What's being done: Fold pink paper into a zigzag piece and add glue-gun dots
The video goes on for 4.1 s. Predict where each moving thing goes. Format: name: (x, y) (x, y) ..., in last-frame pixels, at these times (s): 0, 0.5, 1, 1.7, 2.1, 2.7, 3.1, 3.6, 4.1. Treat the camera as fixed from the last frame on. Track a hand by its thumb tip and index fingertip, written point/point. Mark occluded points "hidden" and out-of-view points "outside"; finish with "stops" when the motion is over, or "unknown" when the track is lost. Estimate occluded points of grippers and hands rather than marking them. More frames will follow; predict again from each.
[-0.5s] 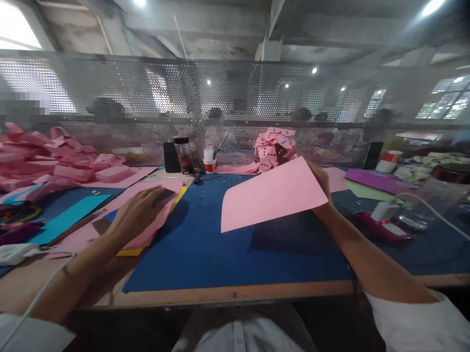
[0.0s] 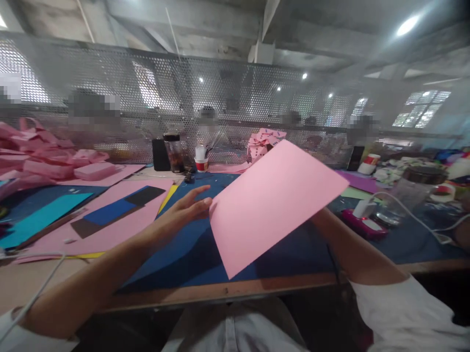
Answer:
pink paper sheet: hidden (228, 181) (214, 221) (208, 230) (209, 224) (212, 214) (219, 213) stops
left hand: (211, 200)/(214, 185) (184, 186)/(186, 169) (183, 209)/(189, 195) (183, 236)/(190, 221) (186, 238)/(191, 223) (198, 240)/(197, 233) (205, 211)/(202, 213) (209, 206)/(209, 204) (219, 215)/(221, 207)

